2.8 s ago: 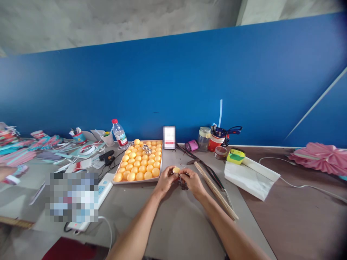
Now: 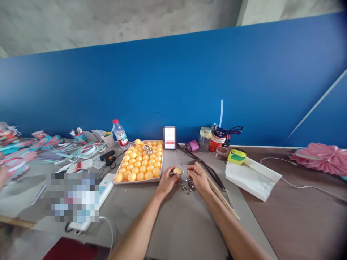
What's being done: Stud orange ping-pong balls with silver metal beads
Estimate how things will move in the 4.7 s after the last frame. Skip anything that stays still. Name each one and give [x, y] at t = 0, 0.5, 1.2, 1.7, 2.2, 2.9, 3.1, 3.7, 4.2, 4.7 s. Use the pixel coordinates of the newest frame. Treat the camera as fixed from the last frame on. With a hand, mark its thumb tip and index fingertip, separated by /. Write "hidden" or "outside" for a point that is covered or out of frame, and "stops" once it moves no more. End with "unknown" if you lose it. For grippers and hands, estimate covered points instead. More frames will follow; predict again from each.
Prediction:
silver metal bead: [187, 167] [185, 169] [181, 174] [180, 173] hidden hidden hidden hidden hidden hidden
right hand: [188, 171]/[187, 170] [186, 170]/[185, 169] [183, 174]/[181, 175] [182, 175]/[180, 176] [182, 176]/[183, 176] [187, 179]/[185, 182] [188, 174]/[186, 177] [184, 172]/[184, 172] [182, 175]/[182, 176] [183, 176]/[184, 175]

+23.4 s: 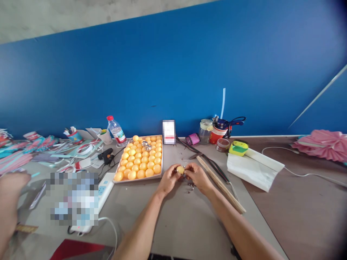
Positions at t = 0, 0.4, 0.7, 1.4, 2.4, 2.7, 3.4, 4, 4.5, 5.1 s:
orange ping-pong ball with silver beads: [180, 170] [176, 165] [177, 166] [179, 167] stops
left hand: [181, 173]/[181, 165] [176, 167]/[176, 162] [176, 167]/[176, 162] [179, 169]/[179, 163] [183, 172]/[181, 166] stops
right hand: [185, 172]/[185, 171] [189, 167]/[188, 167] [191, 175]/[190, 175] [186, 168]/[187, 165] [185, 171]/[185, 170] [185, 172]/[185, 171] [186, 169]/[184, 169] [188, 166]/[189, 168] [187, 167]/[188, 168] [185, 170]/[185, 170]

